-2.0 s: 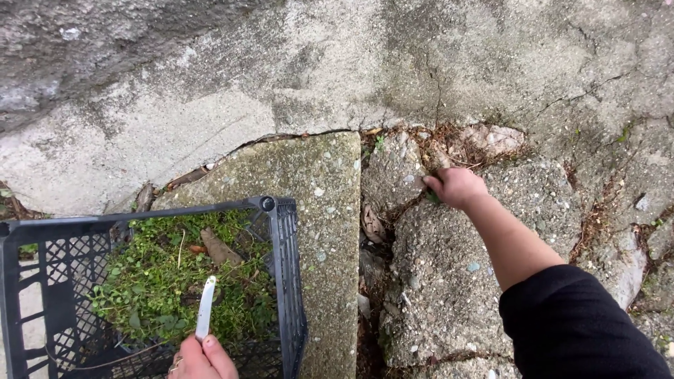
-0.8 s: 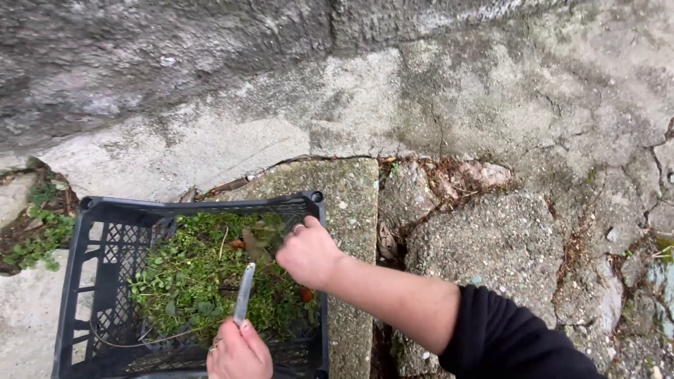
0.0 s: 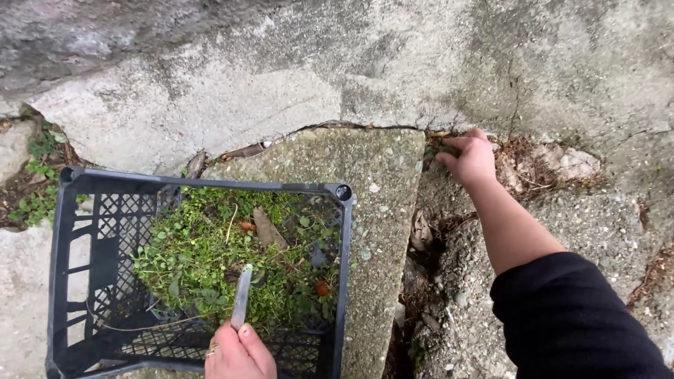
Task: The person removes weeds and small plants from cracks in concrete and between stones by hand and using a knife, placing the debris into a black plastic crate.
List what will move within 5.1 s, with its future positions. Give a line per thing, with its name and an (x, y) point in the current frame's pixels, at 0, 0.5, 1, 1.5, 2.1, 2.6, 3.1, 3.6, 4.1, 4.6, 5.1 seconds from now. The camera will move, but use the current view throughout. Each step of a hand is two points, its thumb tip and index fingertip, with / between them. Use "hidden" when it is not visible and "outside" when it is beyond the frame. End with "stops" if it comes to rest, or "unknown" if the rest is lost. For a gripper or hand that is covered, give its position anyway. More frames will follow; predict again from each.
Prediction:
table knife with wooden handle: (240, 301) (234, 304) (234, 302) (236, 303) (240, 293) (231, 294) (132, 347) (185, 356) (230, 335) stops
small green sprig: (437, 151) (449, 141) (462, 131) (459, 123) (452, 108) hidden hidden hidden hidden hidden hidden
left hand: (243, 327)/(236, 326) (240, 328)/(237, 330) (241, 326)/(238, 327) (241, 327)/(239, 330) (243, 324)/(243, 327) (234, 332)/(243, 320) (176, 348)/(180, 345) outside outside outside outside
right hand: (439, 157)/(447, 144) (447, 142)/(447, 146) (457, 133)/(463, 136) (436, 154)/(436, 158) (429, 119)/(451, 122) (282, 257)/(288, 256) (162, 364)/(163, 343) outside/(232, 368) (250, 364)/(262, 343) (252, 362)/(268, 357) (247, 361)/(264, 359)

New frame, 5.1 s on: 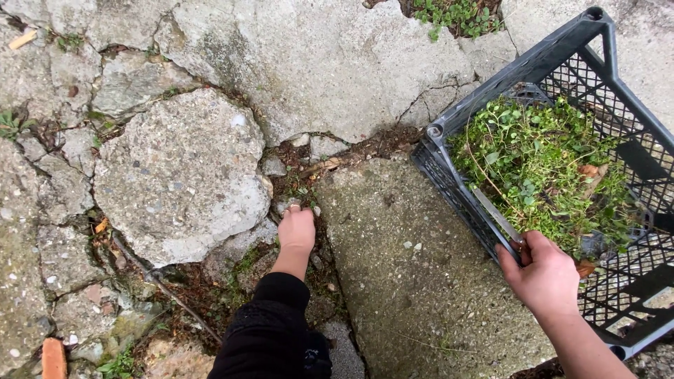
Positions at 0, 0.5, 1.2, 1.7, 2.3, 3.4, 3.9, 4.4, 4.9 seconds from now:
table knife with wooden handle: (500, 219) (502, 211) (501, 205) stops
left hand: (300, 228)/(306, 222) (306, 212)/(308, 215) (296, 200)/(298, 202) (308, 212)/(312, 226) (283, 213)/(283, 200) (307, 202)/(297, 202) (297, 191)/(294, 188) (304, 206)/(305, 196) (308, 202)/(304, 194)
right hand: (500, 249)/(524, 261) (498, 245)/(517, 255) (495, 241)/(510, 251) (493, 240)/(507, 249) stops

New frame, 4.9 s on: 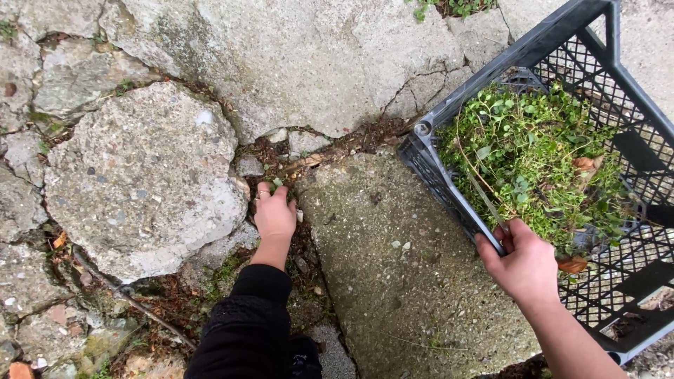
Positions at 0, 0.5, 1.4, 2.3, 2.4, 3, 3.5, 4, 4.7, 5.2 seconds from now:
table knife with wooden handle: (489, 203) (486, 202) (632, 207) outside outside (599, 130) (367, 27) (307, 35) (309, 49) (310, 49)
black plastic crate: (551, 174) (551, 174) (551, 174) (552, 174) (588, 168) (626, 194) stops
leafy green weed clump: (442, 6) (442, 6) (442, 6) (442, 6) (442, 6) (442, 6) (442, 6) (442, 6) outside outside
left hand: (289, 202)/(284, 193) (280, 197)/(281, 194) (500, 144)/(505, 122) (536, 185)/(530, 166) (519, 170)/(512, 156) (408, 96)/(408, 72) (397, 52)/(398, 83) (310, 50)/(297, 65) (300, 63)/(301, 72) (301, 65)/(302, 69)
right hand: (481, 241)/(496, 248) (478, 240)/(494, 246) (603, 235)/(615, 255) outside outside (660, 163)/(629, 171) (373, 88)/(399, 72) (429, 42)/(429, 58) outside outside

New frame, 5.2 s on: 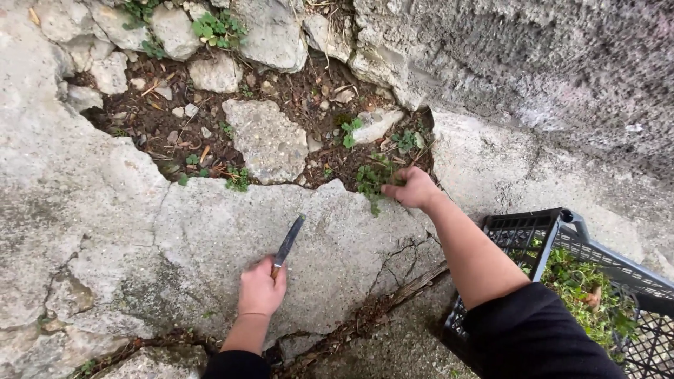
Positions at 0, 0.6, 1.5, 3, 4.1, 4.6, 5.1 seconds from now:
leafy green weed clump: (377, 179) (369, 173) (377, 172) (379, 174) (392, 163) outside hidden
right hand: (382, 191)/(389, 194) (371, 177)/(383, 165) (367, 182)/(390, 169) (376, 187)/(386, 182) (385, 174)/(390, 175) (662, 210)/(665, 243) (592, 276)/(608, 282)

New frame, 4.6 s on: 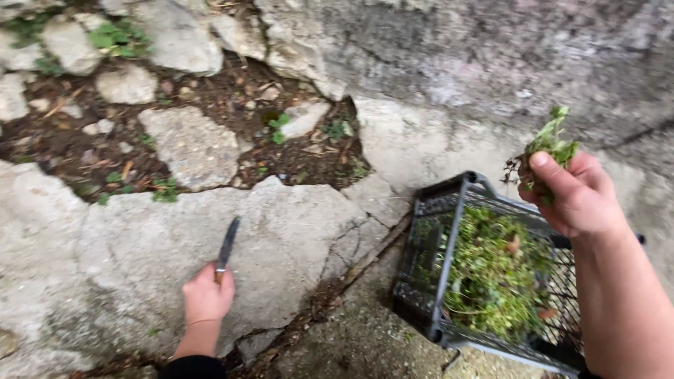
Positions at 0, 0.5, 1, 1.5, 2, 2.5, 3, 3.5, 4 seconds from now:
dark green weed: (336, 130) (336, 130) (336, 130) (336, 130) (336, 130) (344, 123) (354, 98) (335, 119) (371, 85)
right hand: (529, 159)/(534, 186) (498, 226)/(511, 229) (349, 182)/(360, 153) (357, 166)/(357, 165) (349, 140)/(343, 126) (339, 124)/(336, 124) (350, 105)/(351, 105) (342, 122)/(338, 123) (357, 94)/(359, 94)

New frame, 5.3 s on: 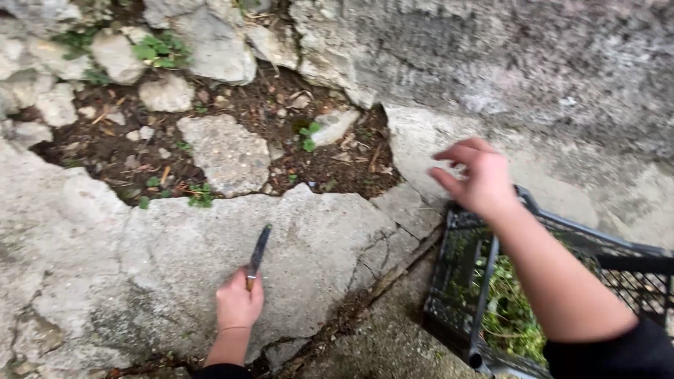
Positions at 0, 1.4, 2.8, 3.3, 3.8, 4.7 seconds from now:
table knife with wooden handle: (258, 255) (272, 254) (204, 261) (199, 256) (202, 262) (203, 262)
bright green broad-leaved sprig: (309, 135) (295, 81) hidden hidden hidden hidden
left hand: (255, 275)/(252, 273) (258, 279)/(259, 275) (217, 276)/(217, 306) (202, 290)/(201, 299) (206, 294)/(205, 306) (207, 296)/(205, 305)
right hand: (430, 173)/(436, 159) (308, 85)/(311, 95) (495, 248)/(500, 247) (223, 210)/(211, 187) (212, 211)/(205, 204) (215, 201)/(219, 196)

